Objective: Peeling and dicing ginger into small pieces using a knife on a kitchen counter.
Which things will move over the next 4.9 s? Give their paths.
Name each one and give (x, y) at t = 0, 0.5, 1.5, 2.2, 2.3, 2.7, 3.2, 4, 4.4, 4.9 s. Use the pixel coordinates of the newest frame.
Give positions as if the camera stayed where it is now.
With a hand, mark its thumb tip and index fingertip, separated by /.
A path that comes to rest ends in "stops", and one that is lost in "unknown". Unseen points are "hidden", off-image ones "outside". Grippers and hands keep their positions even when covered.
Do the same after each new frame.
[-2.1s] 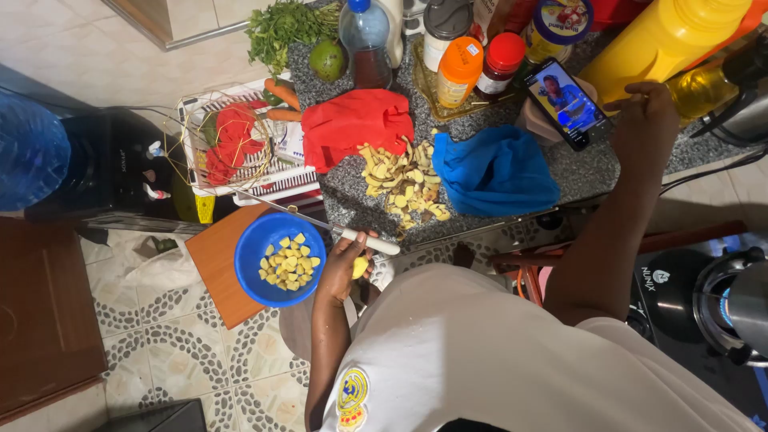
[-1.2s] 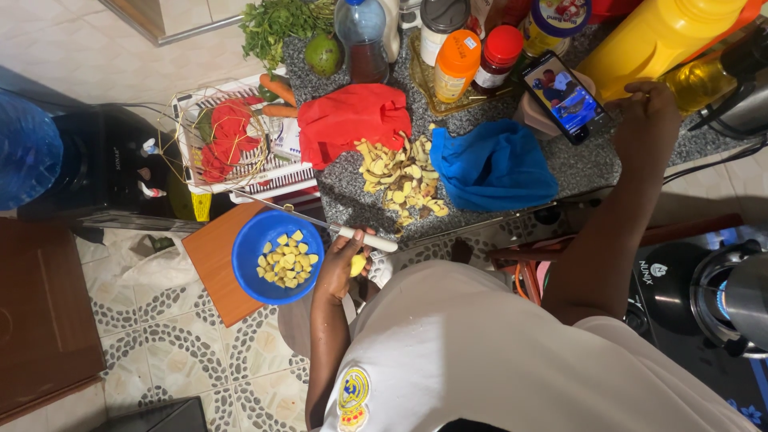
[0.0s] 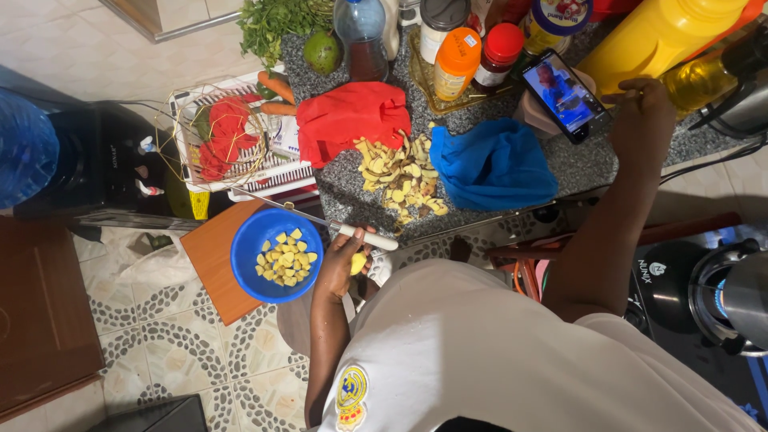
white-handled knife: (317, 220) (319, 220) (324, 216) (332, 210) (330, 210) (332, 209) (325, 213) (317, 221) stops
peeled ginger piece: (358, 263) (359, 263) (363, 262) (371, 257) (371, 257) (373, 254) (367, 257) (360, 264) stops
left hand: (361, 230)/(374, 234) (361, 231)/(375, 234) (367, 228)/(379, 231) (375, 223)/(384, 226) (376, 224)/(386, 228) (377, 221)/(387, 227) (372, 224)/(382, 227) (364, 231)/(376, 235) stops
right hand: (635, 93)/(622, 89) (644, 98)/(634, 92) (626, 119)/(617, 110) (632, 108)/(623, 105) (634, 110)/(627, 100) (633, 99)/(623, 92) (622, 96)/(613, 92) (615, 108)/(601, 110) (610, 119)/(592, 118) (614, 114)/(603, 110)

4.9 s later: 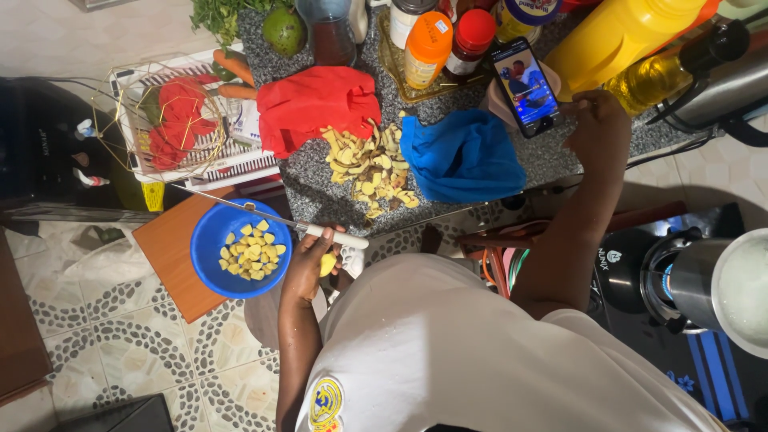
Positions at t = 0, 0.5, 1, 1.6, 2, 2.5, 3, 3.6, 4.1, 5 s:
right hand: (583, 107)/(573, 102) (582, 103)/(572, 99) (584, 99)/(572, 92) (581, 99)/(571, 96) (579, 101)/(568, 99) (538, 125)/(562, 111) (543, 120)/(564, 108) (618, 100)/(601, 97) (583, 98)/(577, 84) (591, 96)/(583, 81)

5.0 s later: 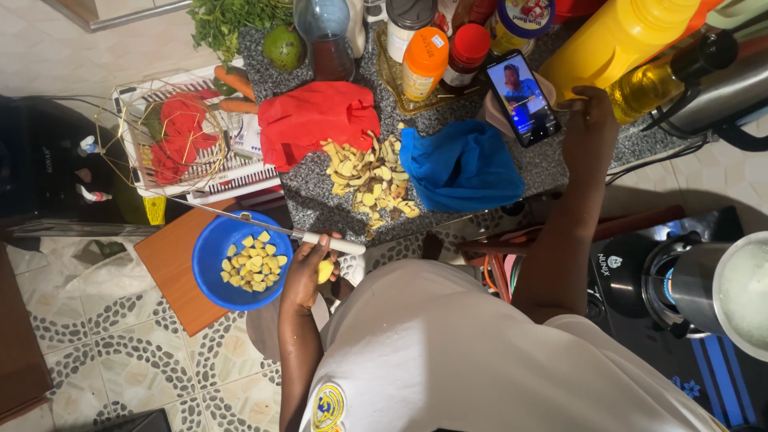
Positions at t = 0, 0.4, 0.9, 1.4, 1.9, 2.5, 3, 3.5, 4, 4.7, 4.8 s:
right hand: (583, 106)/(575, 91) (584, 102)/(576, 89) (587, 102)/(579, 92) (571, 109)/(561, 100) (552, 97)/(543, 95) (581, 112)/(573, 100) (561, 120)/(549, 112) (589, 117)/(583, 103) (551, 127)/(566, 121) (574, 93)/(563, 110) (569, 94)/(557, 112)

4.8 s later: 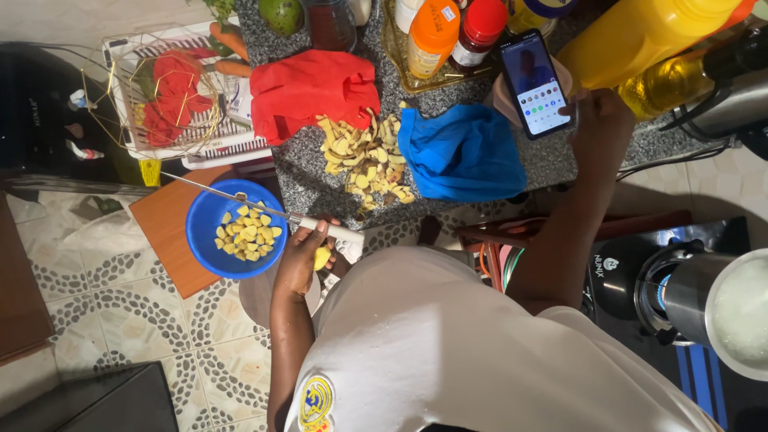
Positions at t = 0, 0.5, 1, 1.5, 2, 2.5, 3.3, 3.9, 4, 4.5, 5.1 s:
white-handled knife: (266, 209) (266, 212) (267, 210) (270, 206) (280, 198) (280, 191) (275, 193) (279, 190) (279, 190) (279, 193) (275, 197)
peeled ginger piece: (322, 258) (320, 259) (321, 257) (324, 255) (332, 249) stops
left hand: (324, 222)/(338, 225) (322, 223)/(334, 224) (322, 222)/(337, 225) (325, 219)/(340, 223) (336, 214)/(348, 219) (336, 209)/(347, 215) (330, 207)/(343, 213) (335, 208)/(348, 214) (336, 208)/(348, 214) (334, 211)/(347, 216) (330, 211)/(343, 216)
right hand: (585, 89)/(569, 107) (579, 92)/(568, 105) (591, 89)/(580, 99) (591, 85)/(581, 96) (597, 76)/(577, 94) (599, 76)/(585, 89) (570, 79)/(564, 103) (567, 90)/(558, 102) (565, 89)/(554, 102) (595, 88)/(580, 98) (581, 87)/(568, 97)

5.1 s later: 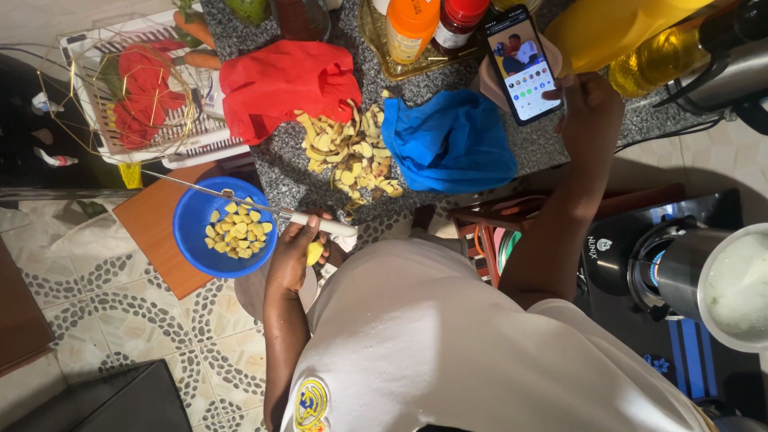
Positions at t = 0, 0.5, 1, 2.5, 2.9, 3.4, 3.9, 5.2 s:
right hand: (571, 73)/(557, 84) (579, 72)/(564, 84) (581, 72)/(567, 84) (585, 78)/(573, 88) (583, 73)/(583, 61) (565, 77)/(560, 70) (573, 77)/(571, 65) (583, 77)/(581, 64)

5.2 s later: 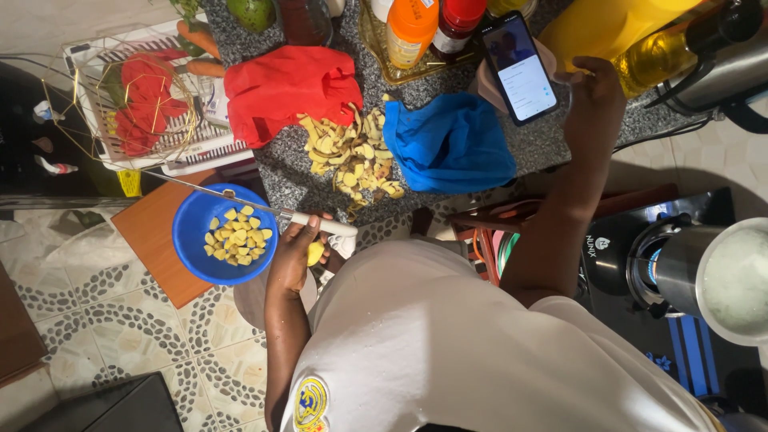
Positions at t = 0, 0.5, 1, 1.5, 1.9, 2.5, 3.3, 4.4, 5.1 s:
right hand: (578, 76)/(576, 64) (582, 82)/(573, 76) (562, 101)/(555, 96) (550, 103)/(540, 96) (579, 86)/(570, 77) (551, 61)/(550, 48) (581, 74)/(575, 66) (576, 81)/(567, 74) (579, 81)/(570, 71)

